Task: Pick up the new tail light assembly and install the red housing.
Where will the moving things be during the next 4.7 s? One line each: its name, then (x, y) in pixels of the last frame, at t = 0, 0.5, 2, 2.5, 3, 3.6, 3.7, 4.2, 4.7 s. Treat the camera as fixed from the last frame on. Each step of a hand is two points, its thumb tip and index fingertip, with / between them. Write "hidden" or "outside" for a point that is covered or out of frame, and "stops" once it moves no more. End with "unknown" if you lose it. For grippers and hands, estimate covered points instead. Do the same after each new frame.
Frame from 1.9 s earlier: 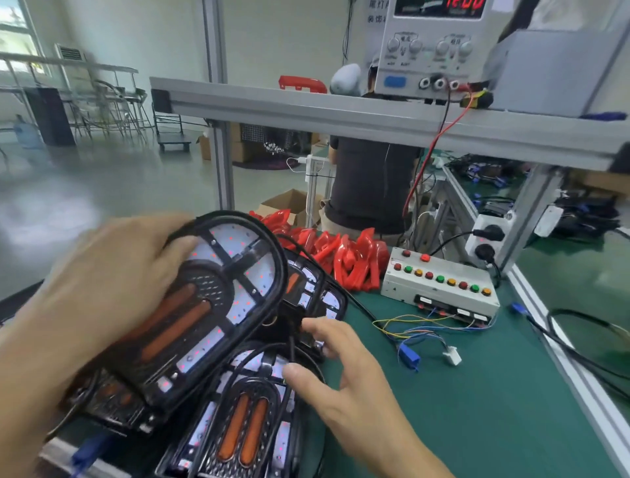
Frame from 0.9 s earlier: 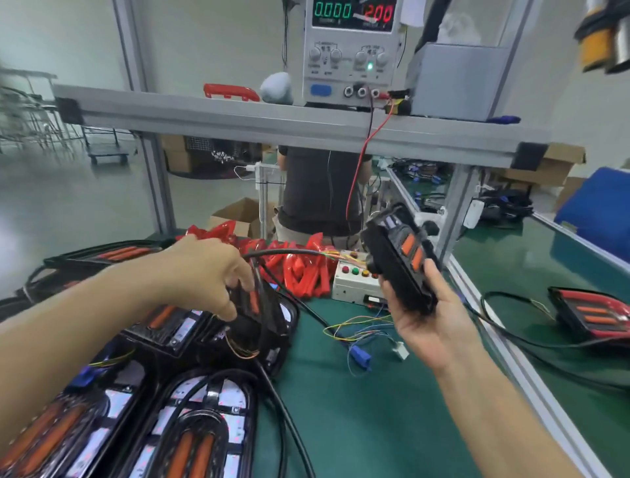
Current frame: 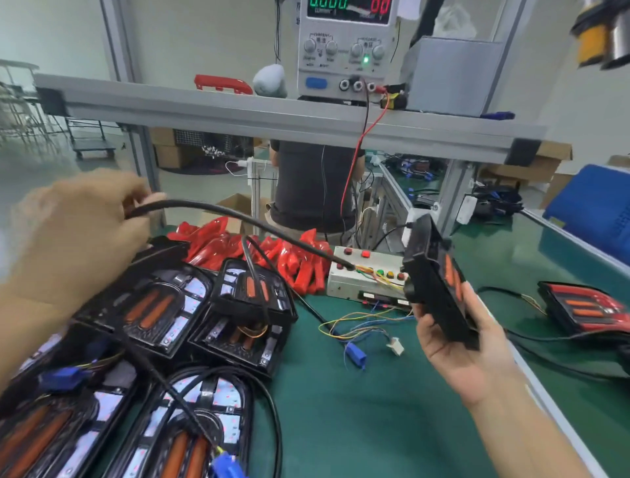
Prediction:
black tail light assembly with cable: (440, 283) (504, 309) (450, 340) (446, 338) (455, 341) (440, 353) (437, 353) (429, 356) (440, 358)
left hand: (162, 202)/(139, 213) (286, 139)/(299, 182) unknown
right hand: (473, 290)/(430, 270) (515, 312)/(493, 310) (485, 326)/(461, 331) (485, 329)/(454, 330) (489, 335)/(463, 331) (457, 344)/(435, 367) (451, 350)/(436, 377) (447, 357)/(436, 358) (456, 324)/(457, 309)

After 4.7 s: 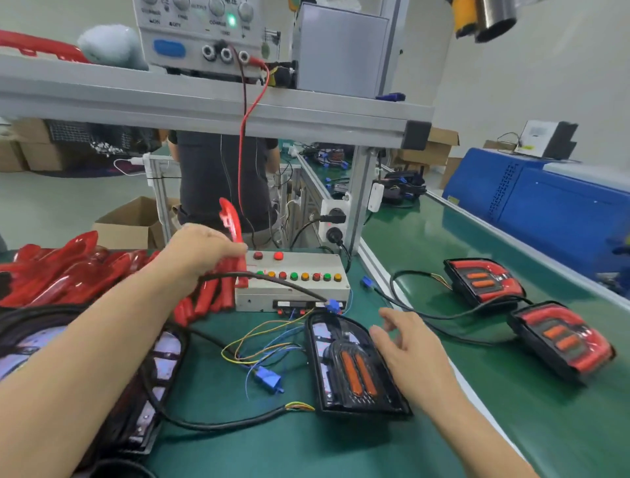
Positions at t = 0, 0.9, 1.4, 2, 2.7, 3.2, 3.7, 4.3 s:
black tail light assembly with cable: (355, 367) (355, 367) (355, 367) (346, 383) (340, 382) (356, 369) (338, 360) (348, 354)
curved red plastic housing piece: (232, 237) (269, 204) (277, 249) (256, 323) (257, 304) (367, 276) (367, 313) (315, 342)
left hand: (249, 249)/(242, 258) (272, 227)/(266, 242) (265, 246)/(267, 265) (244, 326)/(261, 312) (249, 300)/(251, 302) (332, 267)/(331, 277) (305, 316)/(314, 310) (310, 281)/(328, 292)
right hand: (370, 324)/(371, 307) (235, 330)/(230, 326) (291, 293)/(273, 276) (309, 317)/(300, 306) (315, 330)/(306, 318) (365, 299)/(355, 302) (366, 346)/(360, 314) (330, 390)/(322, 346)

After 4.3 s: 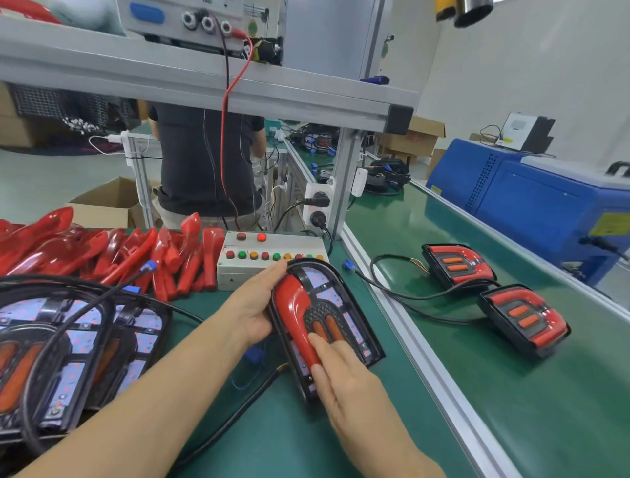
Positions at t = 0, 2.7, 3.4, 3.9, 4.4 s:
black tail light assembly with cable: (325, 325) (335, 334) (336, 336) (336, 336) (342, 337)
curved red plastic housing piece: (294, 317) (308, 336) stops
curved red plastic housing piece: hidden hidden hidden (78, 216) (348, 266)
left hand: (291, 260)/(309, 271) (97, 260)/(82, 254) unknown
right hand: (308, 360)/(301, 320) (368, 334)/(356, 335) unknown

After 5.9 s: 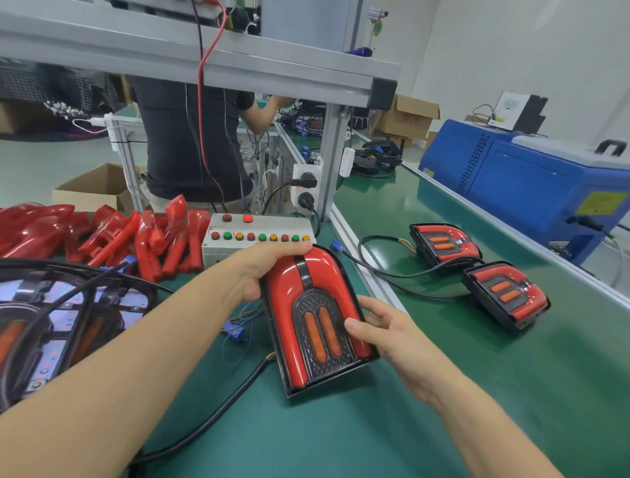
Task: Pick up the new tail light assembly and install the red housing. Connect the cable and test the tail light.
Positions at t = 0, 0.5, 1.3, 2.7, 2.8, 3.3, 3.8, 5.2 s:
black tail light assembly with cable: (317, 320) (320, 323) (328, 316) (353, 312) (352, 314) (338, 316) stops
curved red plastic housing piece: (342, 296) (344, 298) (363, 301) stops
white test connector with colored wires: hidden hidden hidden (291, 321) (291, 321) (291, 321) (291, 321) (264, 239)
left hand: (316, 250)/(311, 260) (315, 250)/(312, 257) (305, 231)/(305, 243) (115, 146)/(117, 153) (122, 116)/(140, 117) (294, 235)/(313, 231) (292, 269)/(283, 267) (263, 248)/(267, 237)
right hand: (342, 324)/(340, 299) (341, 322)/(335, 294) (351, 317)/(343, 313) (366, 314)/(363, 327) (366, 315)/(363, 327) (315, 293)/(311, 247) (330, 302)/(315, 295) (278, 259)/(281, 248)

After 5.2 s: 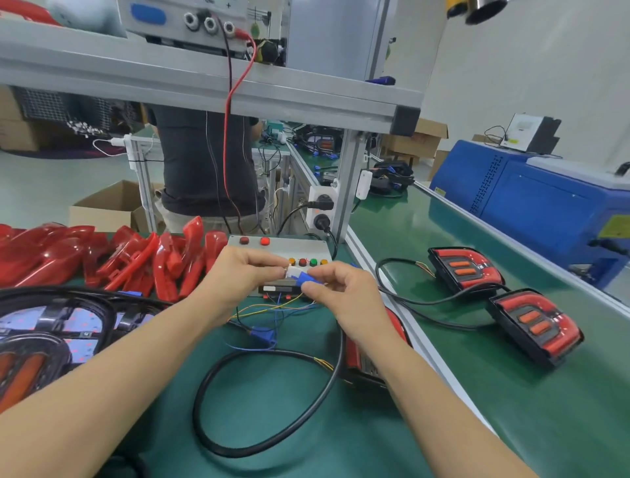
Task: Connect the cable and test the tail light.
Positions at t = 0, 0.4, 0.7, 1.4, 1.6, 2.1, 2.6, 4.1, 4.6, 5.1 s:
black tail light assembly with cable: (369, 353) (369, 353) (369, 353) (377, 347) (369, 347) (433, 308) (368, 331) (423, 322) (389, 360) (381, 354)
white test connector with colored wires: (293, 273) (295, 282) (325, 266) (372, 292) (372, 292) (372, 292) (372, 292) (372, 292) hidden hidden
left hand: (283, 275)/(287, 263) (288, 284)/(297, 274) (330, 338)/(325, 263) (323, 380)/(359, 359) (314, 363)/(351, 351) (300, 388)/(340, 395) (307, 279)/(302, 240) (239, 371)/(224, 374) (250, 314)/(264, 318) (219, 278)/(233, 249)
right hand: (299, 287)/(303, 276) (299, 290)/(302, 283) (332, 272)/(335, 268) (378, 330)/(394, 358) (376, 344)/(378, 353) (438, 301)/(430, 299) (379, 318)/(371, 312) (437, 303)/(420, 298) (396, 334)/(379, 330) (415, 319)/(379, 328)

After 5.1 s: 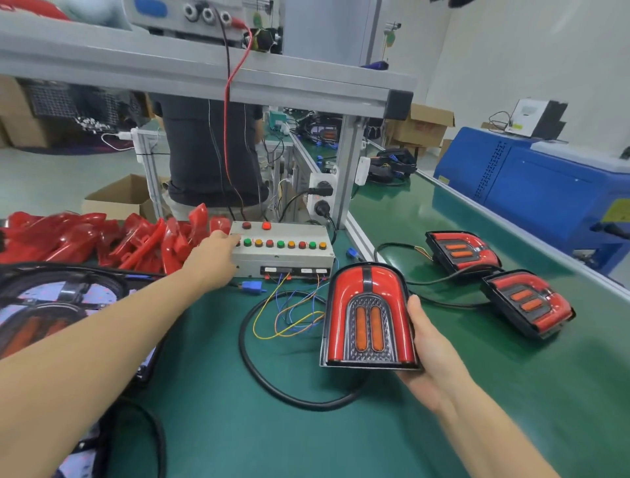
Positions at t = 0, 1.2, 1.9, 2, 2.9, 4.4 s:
black tail light assembly with cable: (368, 318) (369, 318) (370, 319) (371, 316) (386, 304) (413, 302)
left hand: (223, 260)/(237, 233) (322, 258)/(317, 236) (326, 277)/(311, 240) (320, 276)/(311, 240) (320, 276)/(311, 238) (381, 363)/(347, 347)
right hand: (407, 294)/(373, 303) (411, 299)/(377, 301) (415, 299)/(379, 299) (418, 299)/(382, 297) (436, 295)/(399, 290) (455, 296)/(425, 293)

